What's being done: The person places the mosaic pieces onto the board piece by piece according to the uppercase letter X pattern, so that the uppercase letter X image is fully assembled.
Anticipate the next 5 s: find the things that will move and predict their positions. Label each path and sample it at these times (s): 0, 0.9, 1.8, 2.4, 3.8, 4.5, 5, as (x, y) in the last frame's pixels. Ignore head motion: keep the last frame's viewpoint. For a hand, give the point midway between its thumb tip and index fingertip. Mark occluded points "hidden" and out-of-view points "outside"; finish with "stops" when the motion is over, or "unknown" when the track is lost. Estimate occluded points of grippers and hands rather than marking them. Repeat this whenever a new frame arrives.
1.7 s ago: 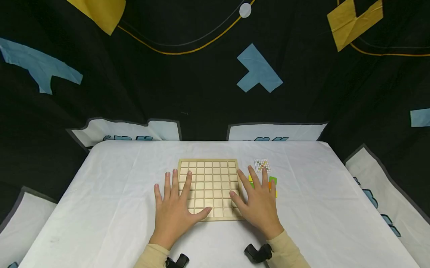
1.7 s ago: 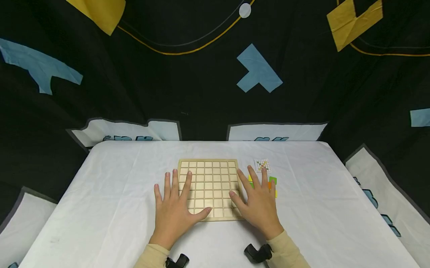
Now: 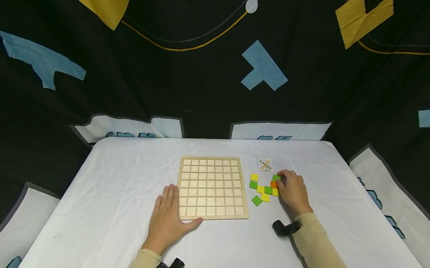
green square tile: (276, 178) (224, 163) (194, 168) stops
green square tile: (253, 185) (253, 185) (253, 185) (253, 185) (247, 177) (208, 174) (203, 176)
right hand: (271, 177) (219, 162) (190, 167) (205, 170) (240, 178) (202, 174) (197, 175)

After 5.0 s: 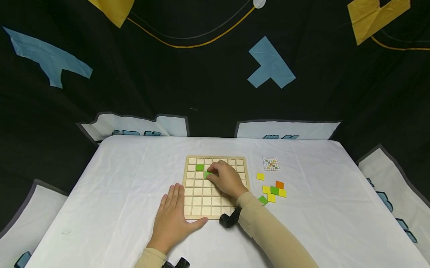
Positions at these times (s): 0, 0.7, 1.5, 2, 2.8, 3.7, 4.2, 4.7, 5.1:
orange square tile: (280, 185) (280, 185) (279, 184) (268, 178) (217, 182) stops
green square tile: (274, 191) (274, 191) (274, 191) (274, 191) (274, 191) (274, 191) (274, 190) (272, 186) (241, 187)
right hand: (202, 174) (222, 180) (273, 182) (262, 178) (211, 181) (237, 185) (268, 186) (264, 186) (234, 186)

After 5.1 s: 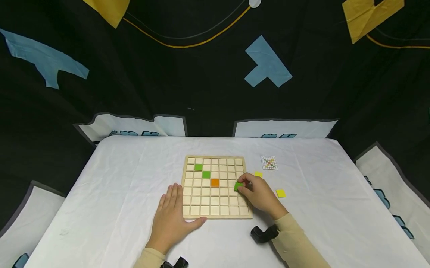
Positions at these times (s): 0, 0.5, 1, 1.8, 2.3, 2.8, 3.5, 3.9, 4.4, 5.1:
green square tile: (239, 186) (224, 188) (223, 191) stops
green square tile: (261, 199) (261, 199) (261, 199) (260, 200) (260, 201) (251, 193) (233, 199) stops
right hand: (232, 185) (217, 187) (217, 190) (241, 191) (254, 200) (246, 193) (229, 199) (229, 201) (229, 202) (250, 176)

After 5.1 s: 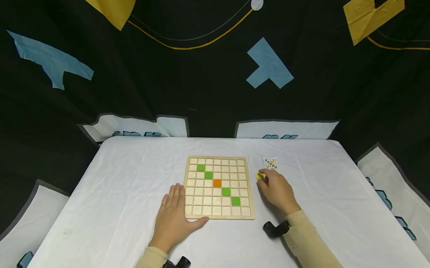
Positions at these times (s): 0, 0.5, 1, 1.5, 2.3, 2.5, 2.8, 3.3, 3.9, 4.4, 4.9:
yellow square tile: (259, 176) (261, 175) (249, 169) (234, 168) stops
yellow square tile: (264, 188) (264, 188) (264, 188) (264, 188) (264, 188) (264, 188) (264, 188) (263, 187) (242, 175) (227, 175) (225, 176)
right hand: (252, 177) (254, 176) (242, 170) (228, 167) (231, 171) (240, 169) (255, 177) (256, 187) (237, 174) (220, 173) (220, 177)

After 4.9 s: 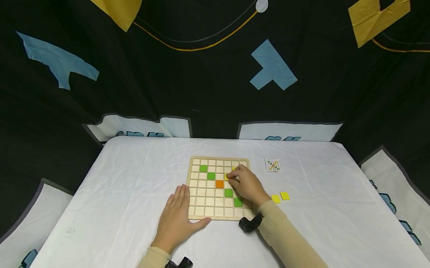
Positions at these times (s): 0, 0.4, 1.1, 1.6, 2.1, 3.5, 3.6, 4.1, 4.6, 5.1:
yellow square tile: (276, 199) (276, 199) (276, 199) (276, 198) (269, 193) (210, 192) stops
right hand: (222, 178) (237, 183) (265, 195) (271, 199) (264, 193) (206, 191) (206, 192) (226, 193) (276, 191) (276, 195)

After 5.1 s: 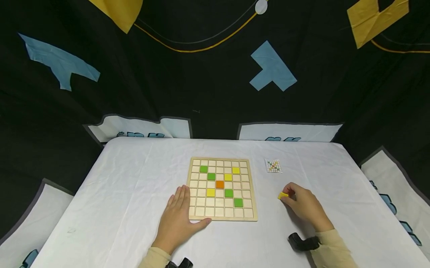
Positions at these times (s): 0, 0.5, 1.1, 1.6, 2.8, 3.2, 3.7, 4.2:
yellow square tile: (283, 196) (246, 189) (209, 196) (200, 200) stops
right hand: (276, 195) (240, 189) (204, 196) (195, 199) (228, 193) (235, 193) (235, 193) unknown

